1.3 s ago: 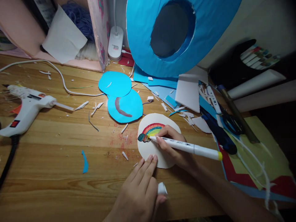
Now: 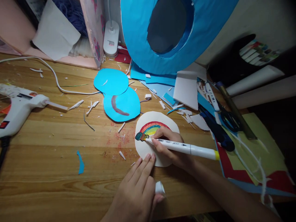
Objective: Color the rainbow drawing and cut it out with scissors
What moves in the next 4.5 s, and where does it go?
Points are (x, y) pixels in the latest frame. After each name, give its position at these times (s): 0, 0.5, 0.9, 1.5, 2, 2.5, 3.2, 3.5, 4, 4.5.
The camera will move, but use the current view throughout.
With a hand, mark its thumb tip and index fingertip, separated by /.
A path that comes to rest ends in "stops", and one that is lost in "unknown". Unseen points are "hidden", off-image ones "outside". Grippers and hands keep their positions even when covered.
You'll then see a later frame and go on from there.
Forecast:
white marker with yellow end: (184, 148) (186, 148) (186, 148) (215, 138) (212, 149) (215, 150) (216, 149) (216, 148) (218, 147) (218, 146)
white cap of yellow marker: (160, 188) (159, 187) (159, 187) (159, 188) (182, 195) (181, 185) stops
left hand: (160, 190)/(155, 185) (159, 190)/(154, 183) (159, 190)/(155, 184) (158, 190)/(152, 185) (178, 194)/(170, 191) (181, 185)/(174, 182) stops
right hand: (153, 141)/(156, 143) (155, 138)/(158, 143) (156, 138)/(159, 143) (177, 125)/(176, 128) (177, 143)/(183, 147) (177, 140)/(185, 147) (178, 140)/(187, 147) (178, 140)/(188, 148) (179, 138)/(189, 146) (180, 138)/(191, 146)

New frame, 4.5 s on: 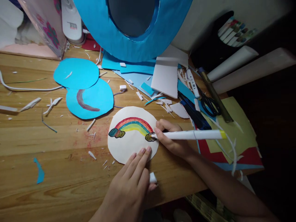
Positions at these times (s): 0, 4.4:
white marker with yellow end: (189, 135) (268, 12)
right hand: (154, 130)/(165, 137) (257, 16)/(260, 17)

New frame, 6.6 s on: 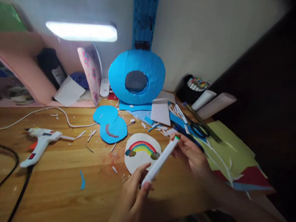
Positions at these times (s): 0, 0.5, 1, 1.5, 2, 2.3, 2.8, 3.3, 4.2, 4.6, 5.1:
white marker with green end: (160, 162) (173, 178) (186, 150) (176, 148) stops
white cap of green marker: (146, 183) (150, 194) (153, 196) (156, 197) stops
left hand: (144, 181)/(148, 166) (159, 195)/(156, 191) unknown
right hand: (179, 139)/(172, 139) (159, 190)/(159, 188) (175, 147)/(172, 148) (157, 153)/(164, 156) (156, 154)/(163, 157) (157, 154)/(164, 157) (157, 153)/(164, 156) (158, 154)/(165, 157) (159, 153)/(167, 156) (159, 155)/(167, 157) (158, 156)/(164, 158)

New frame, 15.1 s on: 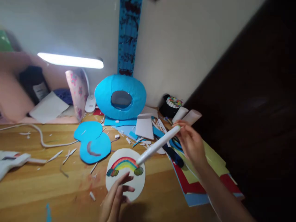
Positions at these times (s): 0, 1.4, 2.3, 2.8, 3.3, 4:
white marker with pale green end: (159, 144) (166, 158) (159, 161) stops
white cap of pale green marker: (140, 160) hidden (141, 216) stops
right hand: (183, 126)/(174, 126) (161, 154)/(157, 155) (142, 166)/(149, 170) stops

